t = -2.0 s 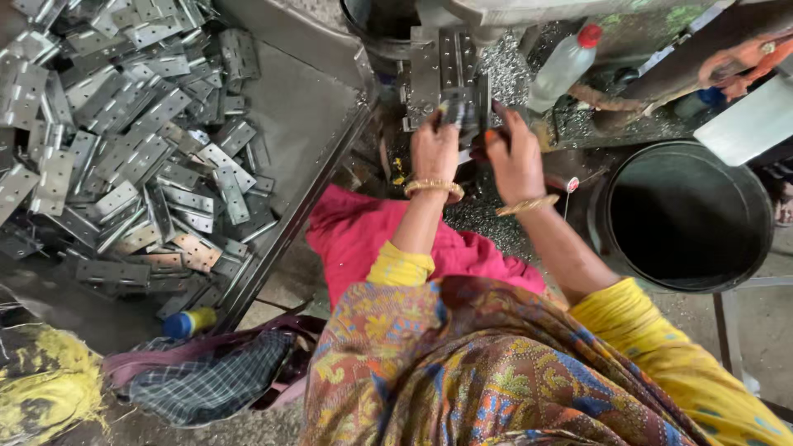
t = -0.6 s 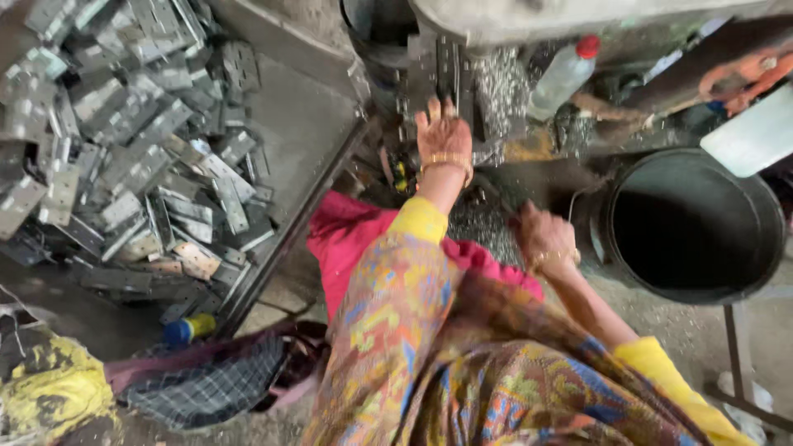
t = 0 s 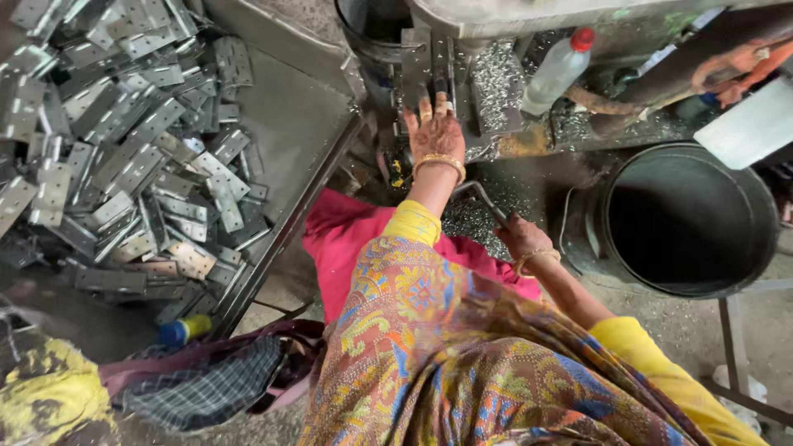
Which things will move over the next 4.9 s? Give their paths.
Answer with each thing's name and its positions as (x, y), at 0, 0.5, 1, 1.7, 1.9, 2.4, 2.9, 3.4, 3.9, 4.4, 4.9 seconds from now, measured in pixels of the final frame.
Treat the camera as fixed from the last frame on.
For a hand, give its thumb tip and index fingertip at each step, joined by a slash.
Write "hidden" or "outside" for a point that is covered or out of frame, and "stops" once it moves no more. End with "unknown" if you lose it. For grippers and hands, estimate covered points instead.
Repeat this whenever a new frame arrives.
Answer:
bent metal lever handle: (481, 192) (482, 189) (485, 180) (491, 184) (481, 190) (481, 188) (478, 194) (479, 196) (483, 190) (497, 210) (488, 184)
steel hinge: (462, 87) (462, 87) (467, 119) (448, 106) (438, 88) (438, 86) (428, 90) (426, 83) (421, 76) hidden hidden
steel hinge: (233, 61) (233, 61) (233, 61) (233, 61) (233, 61) (233, 61) (233, 61) (233, 61) (233, 61) (197, 76) (290, 138)
left hand: (444, 126)/(444, 107) (440, 114)/(440, 92) (454, 157)/(450, 138) (450, 145)/(444, 125) (452, 134)/(445, 115) (434, 133)/(428, 120) (445, 133)/(440, 123) (449, 126)/(445, 111) (442, 110)/(436, 83) (237, 98)/(223, 78) (304, 155)/(297, 129)
right hand: (492, 229)/(511, 224) (500, 227)/(516, 222) (497, 214)/(519, 200) (509, 205)/(521, 198) (498, 223)/(512, 212) (495, 227)/(510, 222) (502, 232)/(516, 228) (491, 231)/(506, 227) (501, 233)/(516, 226) (516, 235)/(529, 232) (512, 225)/(528, 221)

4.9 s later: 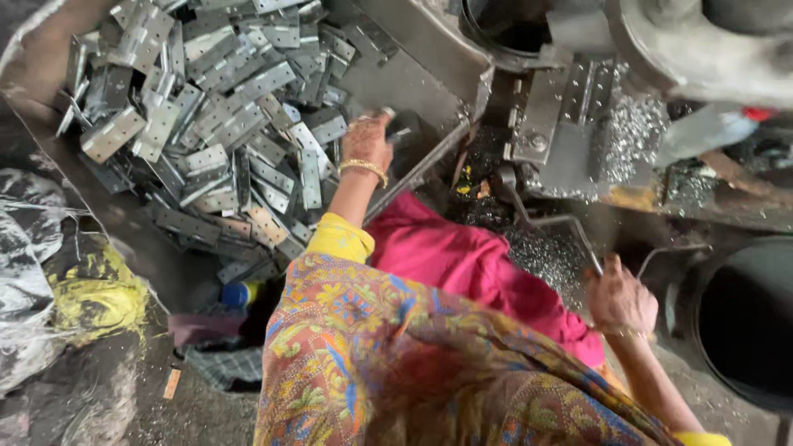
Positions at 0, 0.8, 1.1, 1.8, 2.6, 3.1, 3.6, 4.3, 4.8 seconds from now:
bent metal lever handle: (572, 222) (568, 221) (568, 218) (566, 230) (559, 229) (559, 230) (585, 232) stops
steel hinge: (394, 126) (401, 141) (438, 127) (585, 130) (585, 108) (591, 98) hidden hidden hidden
steel hinge: hidden hidden hidden (594, 137) (594, 137) (594, 137) (601, 147) (580, 167) (563, 138)
left hand: (389, 141)/(390, 112) (390, 156)/(385, 139) (427, 136)/(415, 115) (567, 159)/(554, 141) (562, 136)/(562, 111) (570, 131)/(571, 113) (590, 171)/(606, 154) (584, 202)/(567, 180) (569, 170)/(553, 146)
right hand: (588, 274)/(606, 273) (588, 276)/(604, 268) (580, 270)/(596, 262) (582, 279)/(594, 273) (576, 276)/(591, 271) (568, 278)/(585, 273) (599, 262)/(613, 250) stops

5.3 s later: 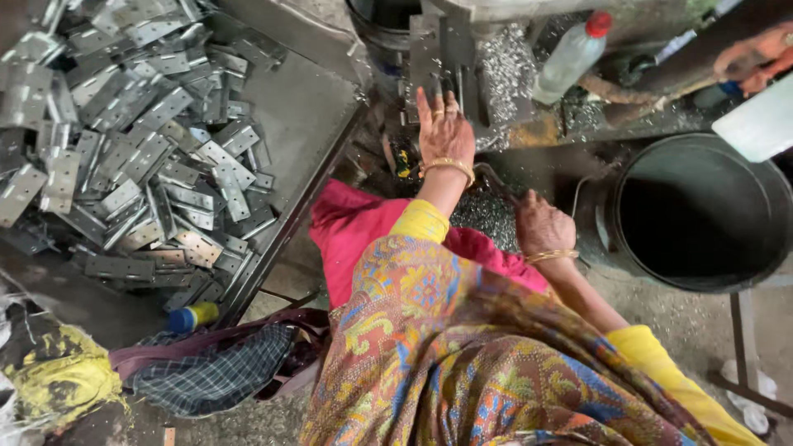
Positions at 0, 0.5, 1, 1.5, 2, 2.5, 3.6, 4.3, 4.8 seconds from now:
bent metal lever handle: (491, 175) (483, 175) (483, 176) (482, 171) (490, 161) (497, 158) (506, 179) (492, 180) (492, 173)
steel hinge: (451, 87) (446, 77) (440, 68) (436, 56) hidden hidden hidden hidden hidden
steel hinge: (260, 48) (260, 48) (260, 48) (260, 48) (260, 48) (229, 34) (468, 111) (453, 79) (455, 66)
left hand: (458, 122)/(453, 106) (453, 117)/(445, 99) (451, 111)/(449, 99) (441, 100)/(443, 84) (394, 109)/(383, 97) (266, 56)/(242, 30) (485, 141)/(484, 119) (461, 108)/(456, 85) (458, 106)/(454, 90)
right hand: (521, 215)/(530, 206) (506, 218)/(520, 212) (511, 214)/(517, 209) (517, 214)/(524, 206) (529, 209)/(542, 193) (550, 163)/(560, 171) (525, 204)/(538, 188) (515, 217)/(530, 211) (512, 219)/(527, 215)

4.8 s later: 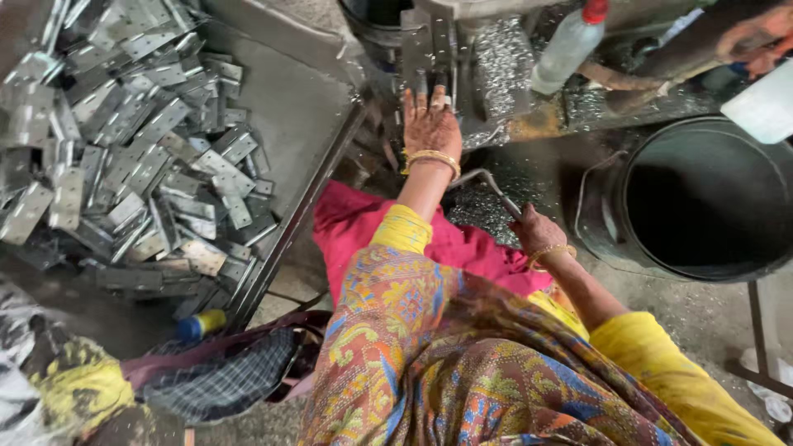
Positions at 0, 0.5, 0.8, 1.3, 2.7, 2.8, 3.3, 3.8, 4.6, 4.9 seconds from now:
bent metal lever handle: (487, 177) (484, 178) (484, 178) (479, 180) (480, 180) (483, 177) (478, 180) (479, 192) (496, 152) (499, 149)
steel hinge: (440, 77) (436, 72) (436, 64) (427, 58) hidden hidden hidden hidden hidden hidden
steel hinge: (237, 147) (237, 147) (237, 147) (237, 147) (237, 147) (237, 147) (237, 147) (237, 147) (238, 147) (305, 132)
left hand: (447, 114)/(444, 99) (447, 107)/(441, 99) (445, 103)/(440, 80) (440, 96)/(440, 81) (441, 125)/(440, 116) (442, 111)/(437, 100) (437, 111)/(434, 100) (441, 106)/(433, 84) (257, 174)/(252, 163) (322, 150)/(312, 124)
right hand: (508, 222)/(524, 217) (509, 219)/(529, 216) (504, 221)/(521, 215) (501, 224)/(519, 217) (513, 225)/(528, 220) (512, 221)/(529, 215) (506, 220)/(525, 214) (504, 233)/(517, 223) (540, 158)/(553, 153) (547, 154)/(556, 155)

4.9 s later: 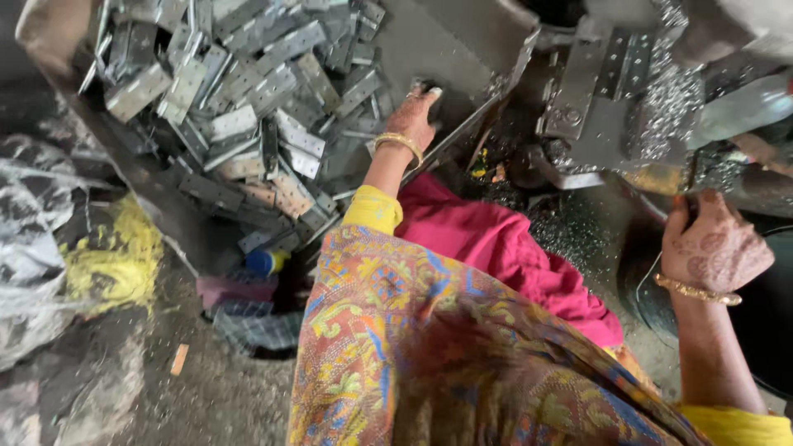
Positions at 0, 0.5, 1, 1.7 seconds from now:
bent metal lever handle: (626, 187) (621, 190) (618, 202) (581, 224)
steel hinge: hidden (401, 86) (598, 139) (632, 121)
left hand: (425, 118)/(426, 87) (387, 91)/(383, 97) (542, 121)/(550, 100) (589, 148)/(585, 129)
right hand: (684, 212)/(692, 217) (682, 218)/(693, 219) (645, 231)/(670, 228) (590, 275)/(609, 273)

